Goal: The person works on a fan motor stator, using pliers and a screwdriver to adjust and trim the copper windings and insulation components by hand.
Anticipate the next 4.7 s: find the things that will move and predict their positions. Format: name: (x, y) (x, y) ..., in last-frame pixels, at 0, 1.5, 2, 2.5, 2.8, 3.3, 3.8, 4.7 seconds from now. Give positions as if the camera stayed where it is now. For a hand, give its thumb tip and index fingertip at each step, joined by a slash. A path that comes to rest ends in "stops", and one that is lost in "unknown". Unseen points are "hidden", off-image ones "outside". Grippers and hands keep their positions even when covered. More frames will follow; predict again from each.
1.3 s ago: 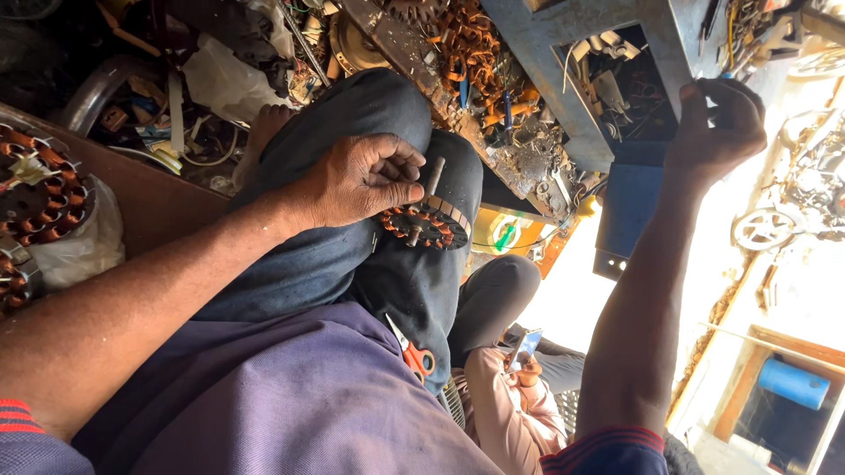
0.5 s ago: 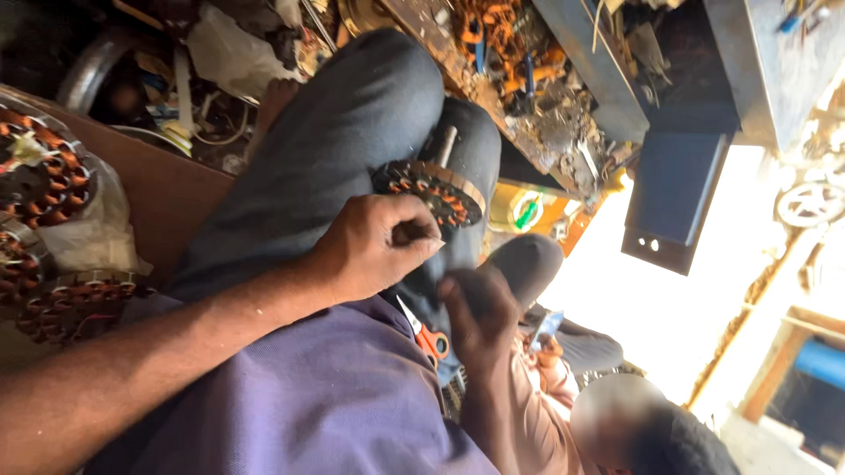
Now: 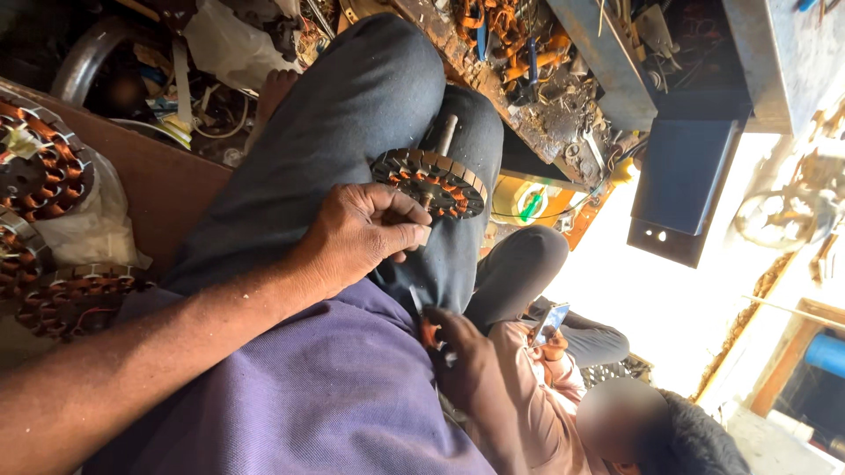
orange-handled scissors: (429, 330) (394, 282) (436, 285) (403, 285) (402, 289) (405, 284) (432, 337) (432, 337)
small insulation paper piece: (425, 235) (407, 227) (401, 231) (403, 235) (407, 239) (412, 247) (417, 255) (416, 261)
left hand: (422, 234)/(424, 226) (403, 227)/(392, 209) (404, 237)/(405, 225) (403, 234)/(393, 208) (400, 234)/(391, 208) (398, 239)/(391, 215) (414, 256)/(423, 249) (410, 260)/(408, 241)
right hand: (433, 352)/(430, 310) (385, 311)/(394, 262) (424, 309)/(439, 259) (389, 319)/(402, 267) (391, 320)/(400, 271) (401, 311)/(403, 265) (432, 301)/(434, 286) (418, 273)/(416, 265)

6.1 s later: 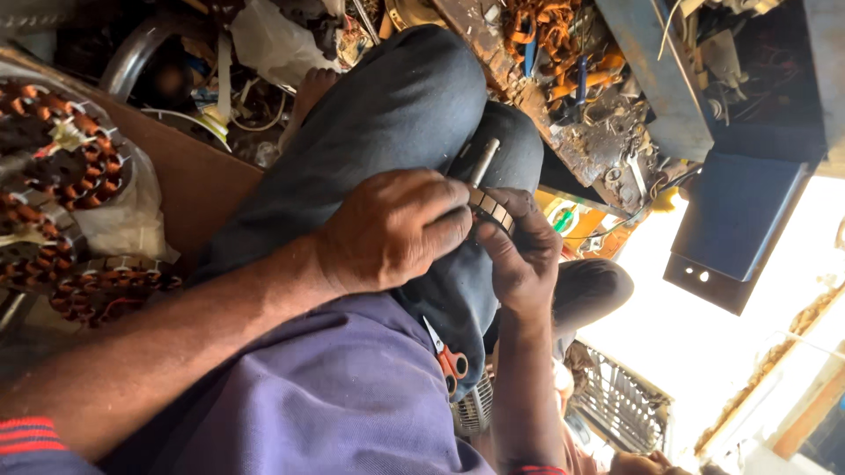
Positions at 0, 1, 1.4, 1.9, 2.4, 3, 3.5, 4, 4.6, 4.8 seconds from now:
copper-wound fan stator with shaft: (475, 208) (463, 198) (459, 198) (467, 212) (466, 209) (469, 209) (475, 215) (491, 219) (502, 221) (490, 225)
left hand: (459, 233)/(467, 218) (455, 233)/(462, 216) (455, 239)/(451, 227) (455, 219)/(465, 178) (466, 211)/(465, 190) (444, 233)/(470, 212) (477, 217)/(479, 189) (475, 230)/(469, 208) (487, 213)/(475, 198) (475, 212)/(468, 199)
right hand: (481, 228)/(488, 194) (466, 224)/(480, 201) (468, 224)/(477, 201) (475, 227)/(486, 203) (474, 219)/(486, 199) (465, 221)/(482, 194) (471, 226)/(491, 195) (491, 245)/(503, 207) (482, 234)/(497, 208) (479, 235)/(493, 211)

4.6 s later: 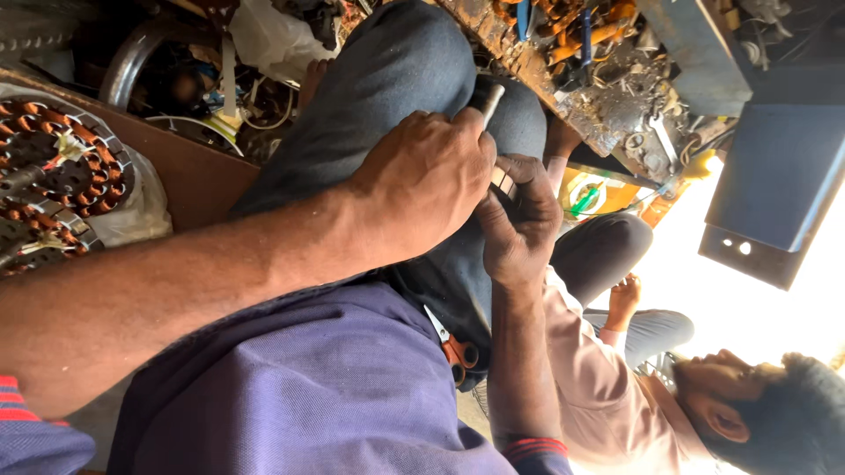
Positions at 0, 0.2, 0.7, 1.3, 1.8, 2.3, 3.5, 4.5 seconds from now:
copper-wound fan stator with shaft: (494, 177) (482, 183) (466, 154) (453, 172) (452, 167) (455, 166) (459, 164) (468, 127)
left hand: (476, 170)/(463, 156) (466, 171)/(457, 158) (455, 124)/(460, 98) (454, 135)/(452, 105) (451, 137)/(446, 108) (454, 138)/(449, 111) (458, 147)/(441, 134) (466, 132)/(446, 107)
right hand: (474, 191)/(486, 164) (470, 192)/(483, 168) (501, 187)/(521, 143) (668, 82)/(692, 55) outside outside (606, 72)/(605, 50) unknown

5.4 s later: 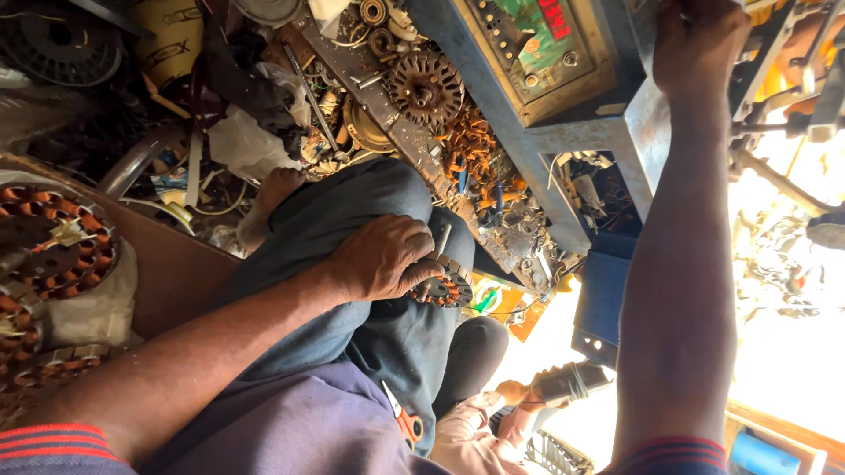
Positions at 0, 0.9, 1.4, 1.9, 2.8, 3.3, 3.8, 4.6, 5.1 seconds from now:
right hand: (674, 15)/(673, 6) (653, 162)/(650, 149) (597, 228)/(612, 219) (450, 343)/(477, 320) (448, 310)/(491, 297) (378, 364)/(388, 359) (378, 355)/(390, 356) (586, 268)/(602, 261) (621, 216)/(679, 183)

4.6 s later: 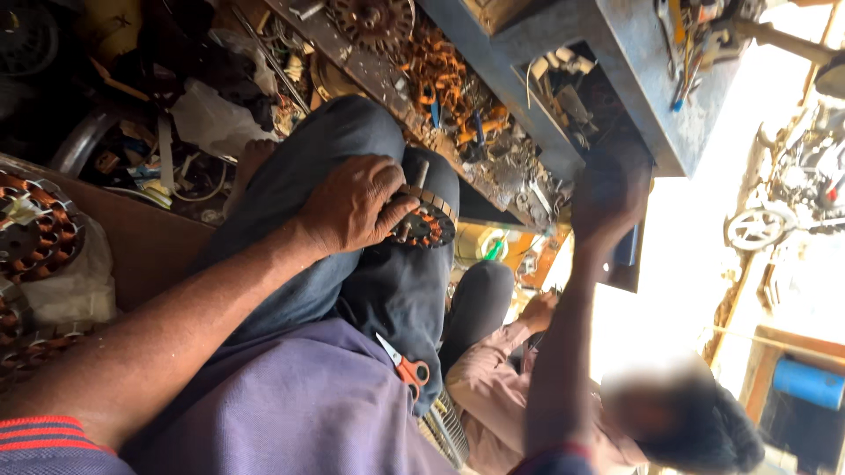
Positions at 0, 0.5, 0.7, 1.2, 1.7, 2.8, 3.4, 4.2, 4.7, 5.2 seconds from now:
copper-wound fan stator with shaft: (417, 219) (420, 221) (418, 222) (416, 220) (413, 223) (401, 206) stops
orange-handled scissors: (405, 368) (405, 368) (405, 368) (405, 368) (405, 368) (405, 364) (414, 334) (381, 311) (375, 308) (368, 301)
small insulation paper piece: hidden hidden hidden hidden hidden (373, 234) (382, 251) (380, 273) (375, 251) (366, 255)
left hand: (415, 204)/(396, 186) (415, 208)/(399, 184) (415, 208)/(399, 184) (414, 207)/(397, 183) (411, 208)/(393, 186) (372, 239)/(374, 229) (380, 254)/(376, 242) (378, 270)/(366, 249) (372, 248)/(366, 239) (368, 252)/(353, 241)
right hand: (582, 179)/(598, 168) (614, 119)/(672, 67) (616, 122)/(673, 69) (618, 121)/(671, 67) (629, 118)/(660, 94) (407, 370)/(402, 352) (405, 360)/(412, 311) (371, 339)/(376, 292) (364, 343)/(374, 287) (355, 332)/(362, 281)

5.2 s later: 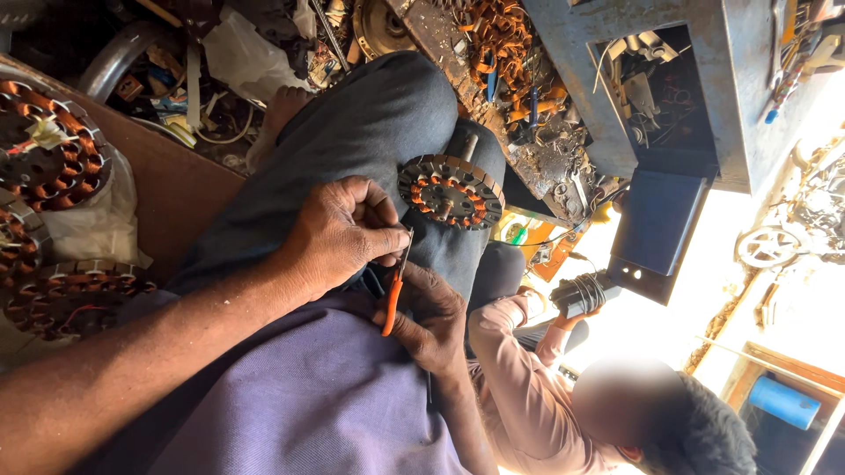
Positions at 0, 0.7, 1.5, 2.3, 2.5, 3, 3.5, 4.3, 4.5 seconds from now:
copper-wound fan stator with shaft: (452, 191) (452, 191) (452, 191) (452, 191) (462, 200) (469, 196) (467, 187) stops
orange-handled scissors: (395, 286) (422, 349) stops
small insulation paper piece: (404, 239) (426, 240) (426, 267) hidden hidden hidden hidden hidden hidden
left hand: (406, 237)/(393, 222) (425, 240)/(431, 233) (428, 275)/(418, 255) (434, 228)/(434, 218) (437, 192)/(449, 186) (467, 213)/(478, 196) (470, 230)/(477, 213) stops
right hand: (378, 317)/(392, 264) (441, 317)/(439, 301) (430, 278)/(431, 267) (444, 270)/(449, 244) (488, 231)/(515, 208) (466, 220)/(491, 187) (476, 221)/(488, 190) (468, 219)/(482, 199) (471, 217)/(482, 198)

